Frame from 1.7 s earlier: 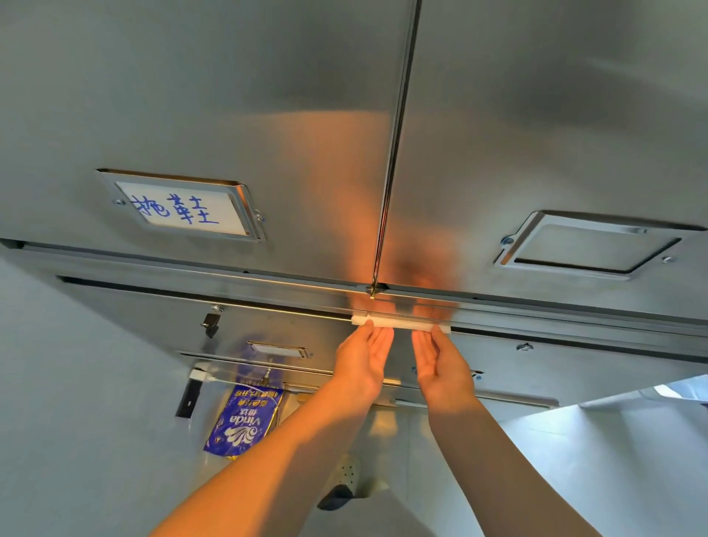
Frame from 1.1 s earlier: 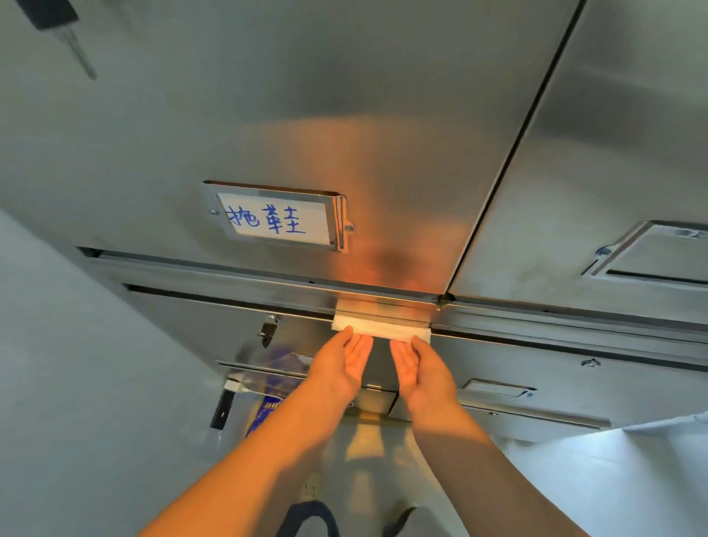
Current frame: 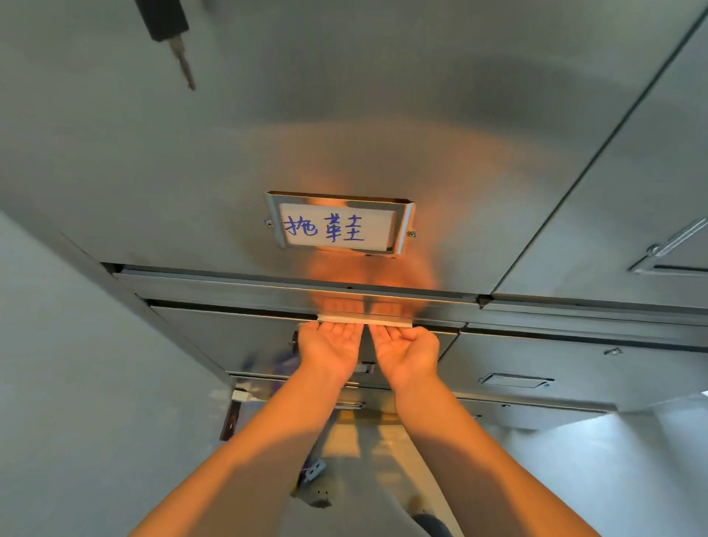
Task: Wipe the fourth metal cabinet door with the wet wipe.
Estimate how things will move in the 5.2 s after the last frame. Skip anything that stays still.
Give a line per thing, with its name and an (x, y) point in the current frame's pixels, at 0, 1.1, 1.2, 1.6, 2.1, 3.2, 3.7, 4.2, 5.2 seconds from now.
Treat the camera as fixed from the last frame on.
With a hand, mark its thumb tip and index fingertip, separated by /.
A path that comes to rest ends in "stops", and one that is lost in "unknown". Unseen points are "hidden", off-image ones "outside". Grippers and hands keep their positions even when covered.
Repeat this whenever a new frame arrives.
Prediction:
white wet wipe: (365, 320) (325, 316) (294, 314) (195, 304) (185, 302) (425, 326) (334, 318) (205, 306) (187, 304)
left hand: (319, 317)/(343, 303) (268, 309)/(305, 300) (238, 307)/(275, 299) (145, 306)/(183, 293) (140, 310)/(171, 293) (374, 323)/(406, 308) (281, 315)/(313, 303) (155, 307)/(196, 298) (158, 302)/(167, 301)
right hand: (393, 333)/(388, 306) (343, 328)/(347, 302) (310, 325)/(318, 299) (207, 316)/(215, 290) (204, 315)/(203, 289) (452, 340)/(446, 312) (354, 332)/(354, 304) (211, 319)/(221, 291) (204, 311)/(208, 309)

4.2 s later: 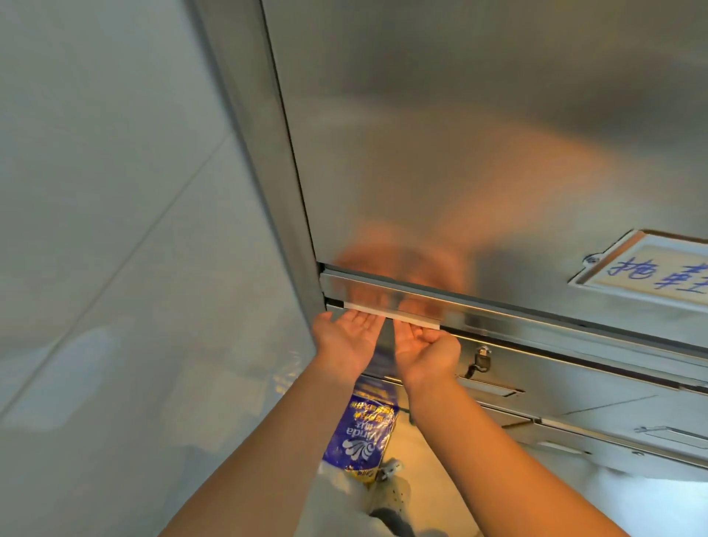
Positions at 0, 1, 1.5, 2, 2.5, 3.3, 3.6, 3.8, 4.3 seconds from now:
white wet wipe: (392, 316) (368, 309) (434, 383) (637, 501) (573, 444) (568, 439) (566, 436) stops
left hand: (335, 307)/(368, 302) (338, 303)/(342, 302) (393, 380)/(402, 386) (594, 490)/(613, 504) (548, 440)/(556, 449) (547, 431)/(554, 432) (545, 441)/(546, 424) (549, 447)/(553, 427) (553, 445)/(553, 422)
right hand: (415, 336)/(415, 303) (395, 322)/(390, 318) (471, 397)/(463, 394) (676, 519)/(670, 523) (597, 453)/(591, 455) (596, 444)/(587, 439) (579, 452)/(579, 436) (574, 452)/(570, 431) (571, 449)/(570, 426)

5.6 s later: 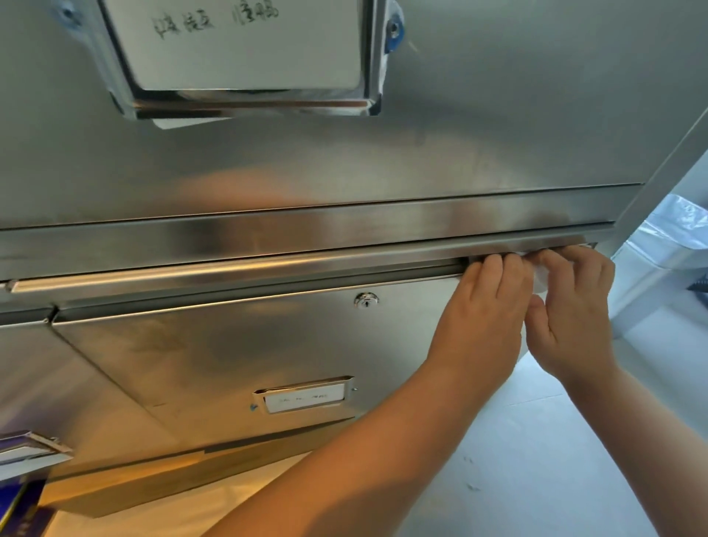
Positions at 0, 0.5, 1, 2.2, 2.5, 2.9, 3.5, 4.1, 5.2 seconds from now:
white wet wipe: (534, 266) (261, 303) (88, 328) (549, 266) (472, 274) (150, 316) outside outside outside
left hand: (500, 316)/(508, 268) (238, 352)/(236, 285) (64, 369)/(63, 313) (515, 294)/(525, 259) (446, 296)/(447, 277) (114, 350)/(127, 301) outside outside outside
right hand: (536, 289)/(536, 253) (264, 341)/(264, 284) (109, 365)/(96, 303) (551, 275)/(548, 250) (483, 289)/(475, 261) (165, 355)/(163, 300) outside outside outside

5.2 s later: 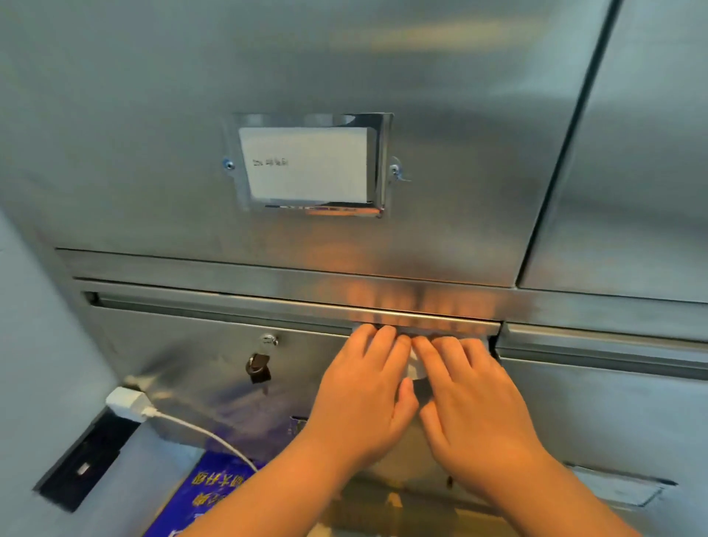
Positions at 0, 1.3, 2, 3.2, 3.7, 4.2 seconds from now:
white wet wipe: (413, 354) (107, 312) (339, 342) (548, 373) (631, 383) outside
left hand: (407, 378)/(405, 350) (96, 319)/(115, 316) (326, 357)/(333, 340) (514, 392)/(511, 353) (615, 412)/(608, 363) outside
right hand: (424, 392)/(422, 359) (99, 355)/(108, 303) (352, 399)/(363, 341) (603, 378)/(583, 362) (661, 416)/(639, 365) outside

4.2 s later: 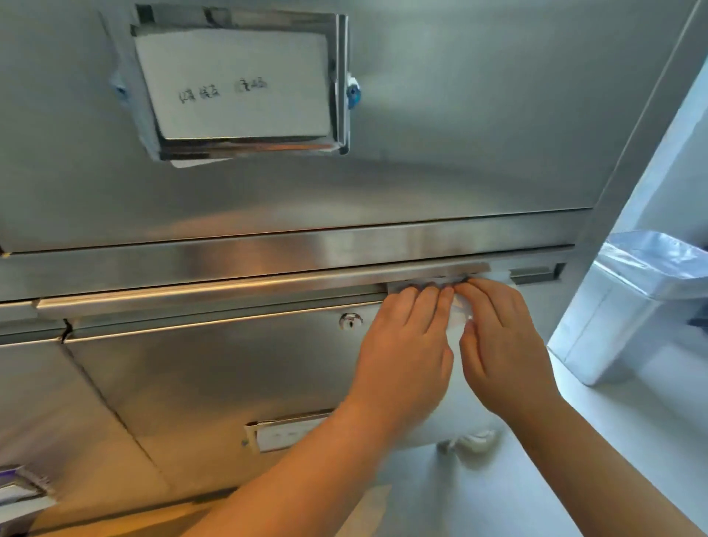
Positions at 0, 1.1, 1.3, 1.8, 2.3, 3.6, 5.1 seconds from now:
white wet wipe: (457, 299) (189, 333) (144, 340) (146, 347) (154, 348) (127, 316) (513, 272)
left hand: (437, 334)/(433, 293) (168, 374)/(178, 326) (127, 400)/(127, 343) (95, 335)/(139, 353) (97, 320)/(135, 347) (17, 337)/(79, 303) (447, 275)/(473, 261)
right hand: (474, 318)/(462, 284) (202, 365)/(198, 320) (165, 378)/(145, 329) (162, 381)/(159, 341) (169, 380)/(155, 346) (176, 331)/(165, 297) (595, 271)/(530, 254)

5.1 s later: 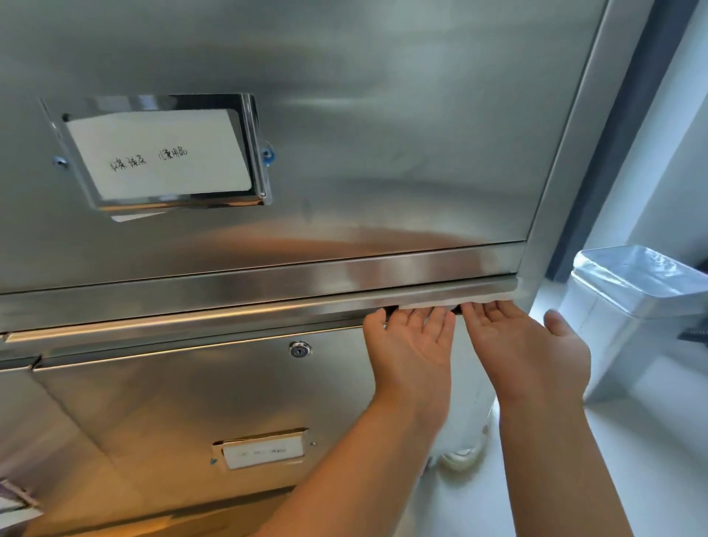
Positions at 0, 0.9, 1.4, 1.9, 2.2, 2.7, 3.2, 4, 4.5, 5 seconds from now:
white wet wipe: (456, 301) (213, 332) (82, 348) (256, 328) (404, 309) (469, 300) (322, 320) (75, 361) (95, 378) outside
left hand: (390, 304)/(420, 289) (117, 344)/(172, 322) outside/(30, 336) (176, 335)/(207, 313) (342, 317)/(366, 299) (409, 301)/(432, 287) (264, 321)/(290, 302) outside/(17, 351) (34, 376)/(42, 371) outside
right hand: (531, 301)/(476, 283) (283, 335)/(252, 310) (156, 350)/(129, 326) (328, 329)/(291, 314) (472, 314)/(429, 304) (534, 307)/(496, 283) (370, 319)/(353, 299) (107, 364)/(118, 351) (124, 384)/(144, 370) outside

